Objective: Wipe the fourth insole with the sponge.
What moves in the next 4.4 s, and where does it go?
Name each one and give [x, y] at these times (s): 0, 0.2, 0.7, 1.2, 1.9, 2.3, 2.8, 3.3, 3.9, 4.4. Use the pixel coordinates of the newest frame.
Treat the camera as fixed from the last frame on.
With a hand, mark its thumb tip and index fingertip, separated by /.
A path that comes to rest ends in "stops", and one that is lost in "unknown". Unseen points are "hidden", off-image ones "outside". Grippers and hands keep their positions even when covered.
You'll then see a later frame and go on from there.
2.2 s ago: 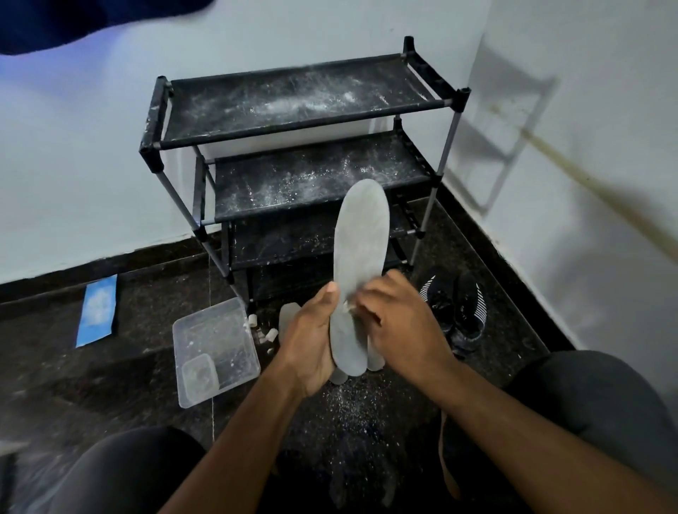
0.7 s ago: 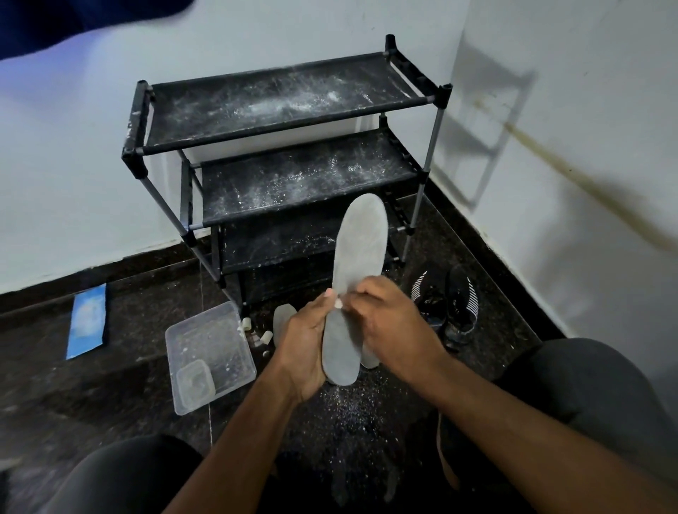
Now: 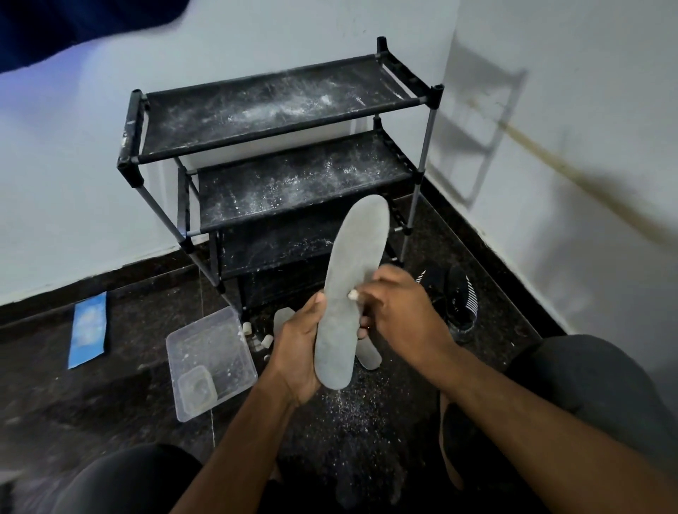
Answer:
light grey insole: [345, 288] [346, 290] [339, 296] [347, 295] [353, 307] [332, 312] [351, 328] [338, 337] [344, 348] [347, 344]
small worn sponge piece: [353, 295] [358, 288] [338, 297] [341, 293] [374, 274] [332, 314] [361, 280] [334, 310] [334, 304] [370, 272]
left hand: [323, 297]/[347, 294] [328, 302]/[346, 289] [324, 291]/[360, 295] [335, 295]/[369, 301] [336, 297]/[369, 304] [321, 295]/[353, 299] [336, 298]/[366, 302] [319, 290]/[359, 300] [336, 298]/[374, 310] [330, 294]/[372, 307]
right hand: [367, 303]/[354, 296] [372, 293]/[362, 285] [342, 310]/[341, 290] [352, 307]/[345, 298] [375, 277]/[372, 276] [338, 318]/[338, 319] [362, 284]/[360, 282] [337, 314]/[335, 308] [341, 308]/[340, 310] [371, 270]/[369, 274]

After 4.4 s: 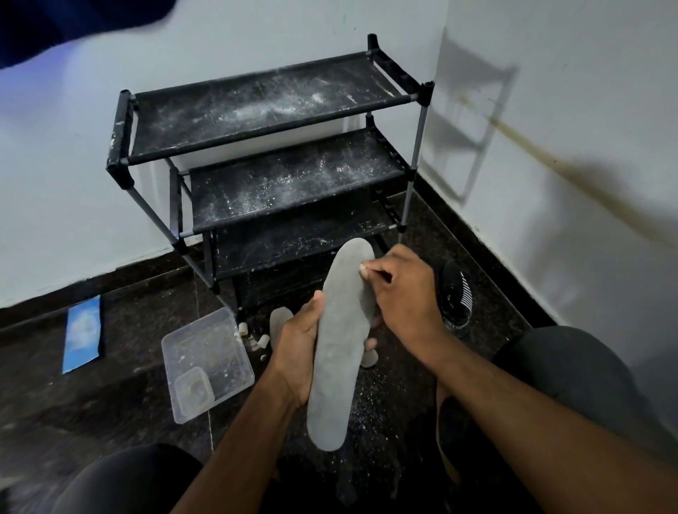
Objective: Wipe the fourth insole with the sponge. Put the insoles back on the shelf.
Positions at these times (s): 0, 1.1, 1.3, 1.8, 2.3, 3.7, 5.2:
light grey insole: [341, 342] [346, 362] [344, 359] [335, 353] [341, 348] [318, 324] [349, 321]
small worn sponge piece: [363, 270] [354, 275] [362, 268] [330, 302] [370, 263] [339, 309] hidden
left hand: [324, 293]/[366, 305] [340, 296]/[372, 300] [343, 294]/[371, 291] [329, 292]/[357, 289] [327, 284]/[354, 276] [271, 285]/[310, 285] [352, 314]/[355, 311]
right hand: [365, 268]/[362, 272] [356, 275]/[355, 278] [366, 266]/[364, 267] [335, 305]/[334, 306] [373, 265]/[371, 267] [339, 312]/[337, 310] [390, 298]/[396, 299]

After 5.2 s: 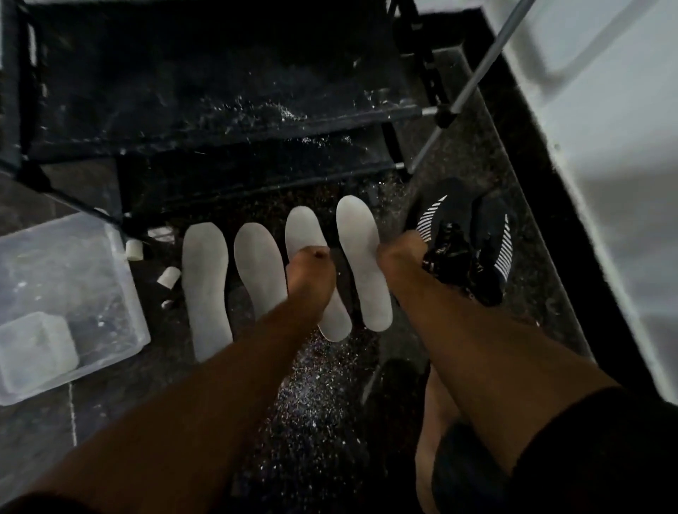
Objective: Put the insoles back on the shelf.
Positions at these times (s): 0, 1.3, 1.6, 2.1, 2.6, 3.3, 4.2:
grey insole with blunt toe: [206, 288] [206, 288] [206, 288] [206, 288] [206, 288] [206, 291] [74, 259]
darker grey insole: [261, 268] [261, 268] [261, 268] [261, 268] [261, 268] [268, 288] [202, 240]
small worn sponge piece: hidden [28, 354] [31, 363] [43, 350] stops
left hand: [322, 261]/[329, 254] outside outside/[8, 374] [60, 354]/[75, 345] [176, 313]/[187, 316] [198, 309]/[188, 310] [70, 295]/[68, 310]
right hand: [390, 241]/[399, 242] [8, 363]/[8, 358] [17, 364]/[20, 361] [134, 321]/[136, 322] [267, 294]/[263, 298] [280, 295]/[291, 292] [233, 253]/[227, 268]

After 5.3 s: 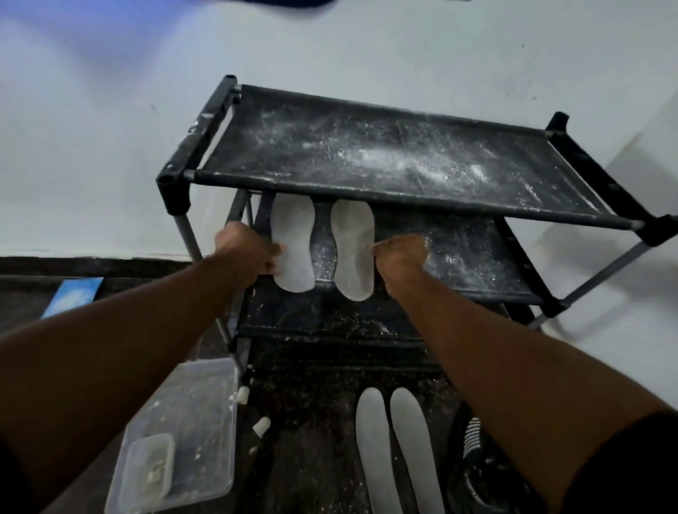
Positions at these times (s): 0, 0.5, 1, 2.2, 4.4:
light grey insole: [374, 450] [374, 450] [374, 450] [381, 452] [422, 255]
light grey insole: [415, 448] [415, 448] [415, 448] [421, 451] [470, 261]
left hand: [284, 247]/[265, 252] [352, 293]/[333, 324] [390, 474]/[377, 488] [372, 459]/[364, 457] [413, 250]/[389, 254]
right hand: [376, 243]/[373, 243] [403, 291]/[400, 303] [438, 456]/[436, 462] [427, 455]/[434, 455] [483, 256]/[489, 259]

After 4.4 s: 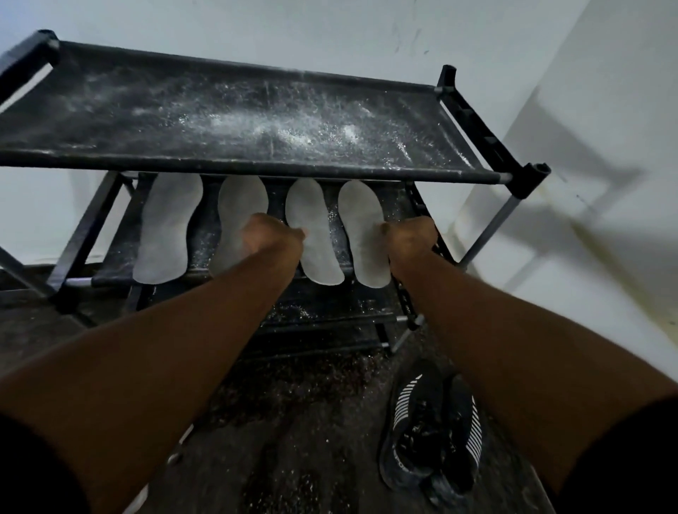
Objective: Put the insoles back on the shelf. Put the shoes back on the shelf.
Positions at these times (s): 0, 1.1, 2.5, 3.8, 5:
black sneaker with white stripes (left shoe): [413, 424] [424, 416] [259, 505] outside [167, 64]
black sneaker with white stripes (right shoe): [461, 437] [466, 431] [401, 476] outside [262, 61]
left hand: [310, 227]/[287, 233] [416, 469]/[422, 451] [280, 472]/[301, 439] outside [173, 111]/[189, 35]
right hand: [385, 227]/[394, 229] [447, 477]/[455, 480] [366, 475]/[417, 492] outside [288, 67]/[281, 70]

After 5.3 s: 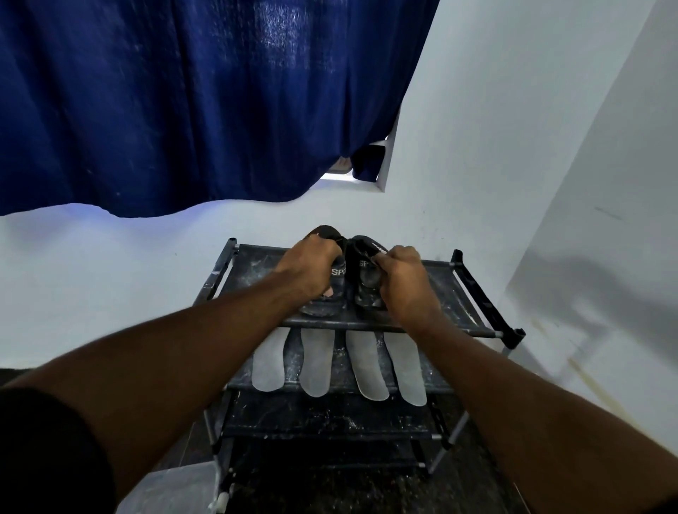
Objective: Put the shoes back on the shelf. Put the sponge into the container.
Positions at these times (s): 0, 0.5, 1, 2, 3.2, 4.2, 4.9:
black sneaker with white stripes (left shoe): [325, 271] [327, 279] [303, 263] hidden hidden hidden hidden
left hand: [324, 285]/[335, 264] [345, 272]/[343, 265] [252, 340]/[264, 331] outside outside outside outside/[208, 509]
right hand: [390, 277]/[379, 267] [380, 282]/[375, 287] [293, 304]/[297, 309] outside outside outside [219, 509]/[221, 494]

